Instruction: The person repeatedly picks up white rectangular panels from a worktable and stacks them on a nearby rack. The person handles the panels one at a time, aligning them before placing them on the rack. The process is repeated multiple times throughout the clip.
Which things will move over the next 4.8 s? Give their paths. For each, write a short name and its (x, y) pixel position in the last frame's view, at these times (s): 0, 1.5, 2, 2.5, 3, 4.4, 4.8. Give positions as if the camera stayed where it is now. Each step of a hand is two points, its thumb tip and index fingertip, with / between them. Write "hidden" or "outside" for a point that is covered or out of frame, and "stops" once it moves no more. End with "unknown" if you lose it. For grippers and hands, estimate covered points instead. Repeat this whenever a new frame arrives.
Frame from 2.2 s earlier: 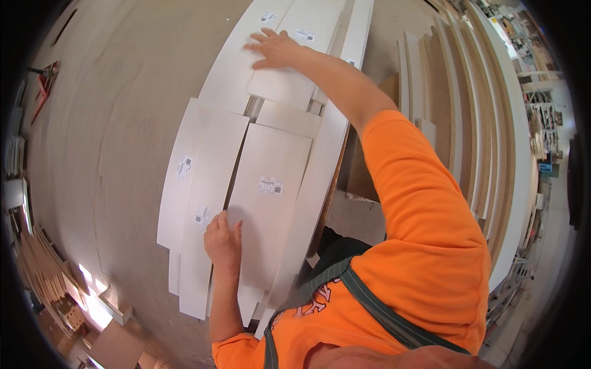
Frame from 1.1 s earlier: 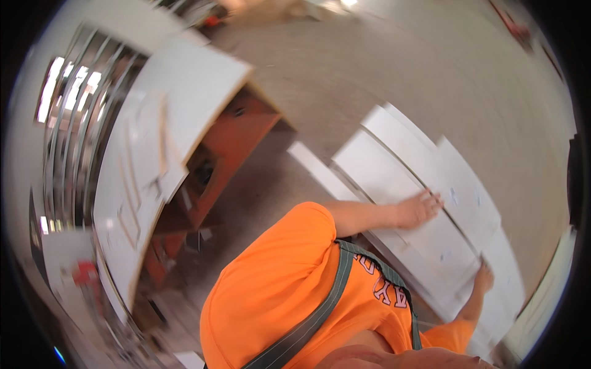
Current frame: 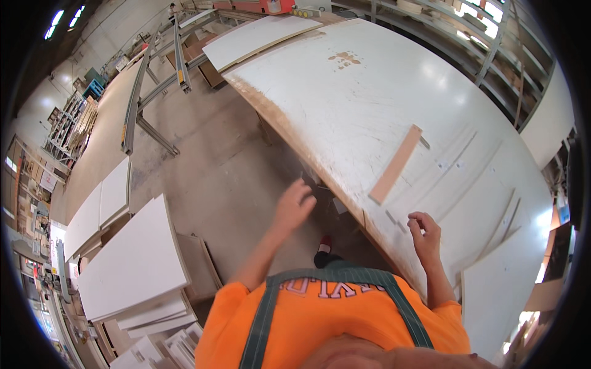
large white square panel: (263, 39) (263, 50) (273, 103) (263, 135) (192, 156) (103, 252) (93, 281)
left hand: (311, 199)/(306, 187) (240, 111)/(240, 113) (220, 184)/(221, 186) (216, 198)/(219, 201) (167, 261)/(166, 250) (135, 306)/(138, 303) (154, 299)/(153, 293)
right hand: (413, 220)/(412, 216) (303, 90)/(304, 92) (391, 103)/(393, 103) (365, 72)/(366, 82) (278, 65)/(279, 74) (144, 177)/(155, 178) (126, 214)/(137, 214)

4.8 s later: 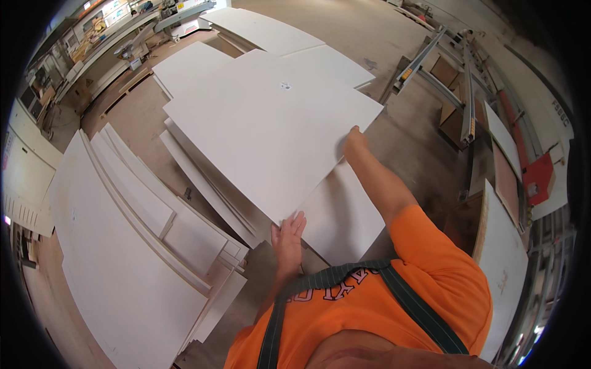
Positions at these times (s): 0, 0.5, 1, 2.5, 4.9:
large white square panel: (272, 120) (245, 113) (273, 85) stops
large white rectangular panel: (502, 137) (502, 137) (502, 137) (513, 210) (200, 270)
left hand: (286, 223)/(287, 213) (286, 252)/(285, 249) (371, 230)/(370, 227) (474, 213)/(468, 214) (85, 298)/(97, 310)
right hand: (352, 123)/(351, 134) (305, 129)/(308, 139) (417, 227)/(415, 232) (468, 283)/(474, 281) (375, 200)/(375, 194)

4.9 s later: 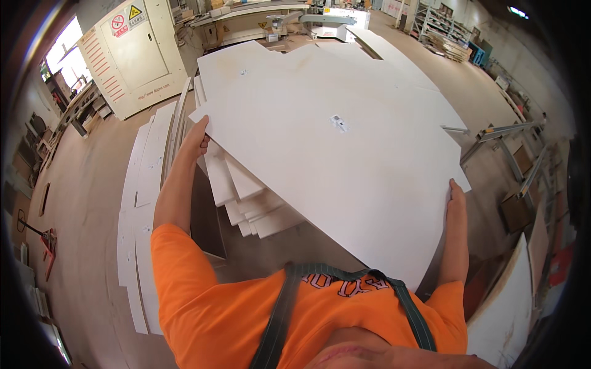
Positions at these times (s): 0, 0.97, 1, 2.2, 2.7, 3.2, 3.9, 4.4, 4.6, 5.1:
large white square panel: (403, 94) (403, 94) (403, 94) (378, 106) (404, 119) (419, 137) (352, 124) (281, 97) (270, 96) (262, 86)
large white rectangular panel: (337, 148) (266, 106) (260, 101) (237, 98) (237, 98) (237, 98) (237, 98) hidden hidden hidden
left hand: (207, 114)/(207, 130) (213, 108)/(195, 105) (211, 108)/(194, 105) (337, 121)/(325, 132) (374, 131)/(366, 140) (407, 127)/(393, 127) (288, 128)/(274, 134) (208, 146)/(196, 161) (214, 145)/(204, 149) (194, 134)/(178, 137)
right hand: (451, 177)/(450, 181) (333, 114)/(338, 107) (330, 115)/(335, 109) (426, 114)/(429, 122) (452, 132)/(453, 142) (475, 181)/(467, 186) (462, 149)/(455, 158) (371, 79)/(384, 86) (356, 87)/(366, 91) (345, 90)/(350, 104)

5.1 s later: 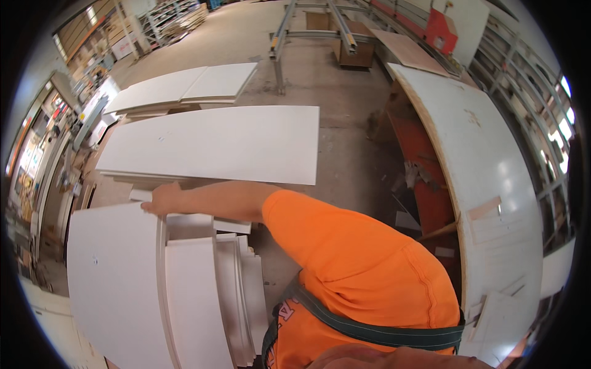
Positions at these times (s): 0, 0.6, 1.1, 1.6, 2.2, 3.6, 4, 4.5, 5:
large white square panel: (115, 281) hidden hidden hidden (93, 277) stops
medium white labeled panel: (499, 323) (499, 323) (496, 320) (495, 314) outside outside outside outside outside
left hand: outside (301, 139)/(292, 127) (469, 247)/(472, 241) (494, 289)/(484, 289) (479, 356)/(478, 361) outside outside outside outside
right hand: (145, 208)/(162, 206) (383, 190)/(381, 189) (470, 341)/(463, 346) (475, 324)/(465, 329) outside outside outside outside outside

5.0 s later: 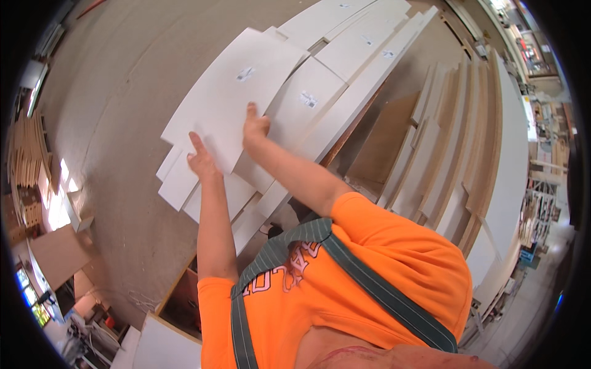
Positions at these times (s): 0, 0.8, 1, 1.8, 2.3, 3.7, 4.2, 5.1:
medium white labeled panel: (235, 92) (269, 98) (277, 107) (278, 117) stops
narrow white labeled strip: outside outside outside outside outside (197, 122) (217, 99) hidden
left hand: (192, 134)/(202, 145) (220, 134)/(220, 139) (230, 144)/(230, 150) (237, 234)/(236, 239) (273, 357)/(275, 358) (184, 231)/(175, 224) (220, 257)/(214, 254) outside/(284, 368)
right hand: (250, 102)/(256, 119) (281, 123)/(286, 144) (306, 123)/(310, 131) (291, 91)/(291, 74) outside/(220, 359) (203, 138)/(179, 139) (229, 94)/(214, 93) (238, 344)/(243, 334)

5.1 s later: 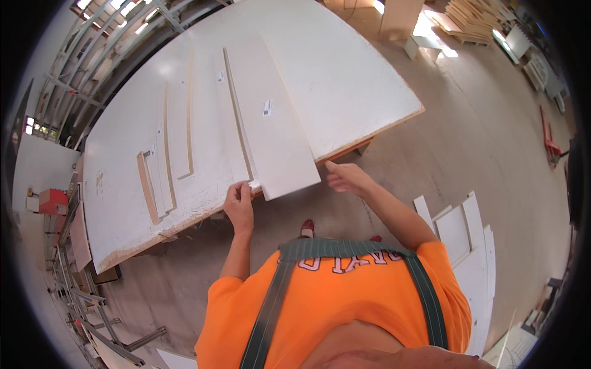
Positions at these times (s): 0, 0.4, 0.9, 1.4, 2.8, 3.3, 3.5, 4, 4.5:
long white labeled panel: (270, 115) (279, 119) (397, 118) (506, 273) (482, 334) (481, 332) (487, 329) hidden hidden
left hand: (245, 184)/(247, 184) (248, 112)/(262, 118) (373, 119)/(380, 106) (490, 244)/(491, 237) (484, 307)/(487, 301) (485, 251)/(488, 248) (433, 222)/(436, 217) (256, 197)/(255, 194) (180, 195)/(160, 191)
right hand: (332, 165)/(330, 172) (326, 159)/(324, 163) (406, 186)/(395, 181) (502, 276)/(489, 270) (481, 317)/(482, 321) (475, 319)/(477, 323) (483, 298)/(490, 298) (299, 152)/(306, 134) (231, 138)/(233, 116)

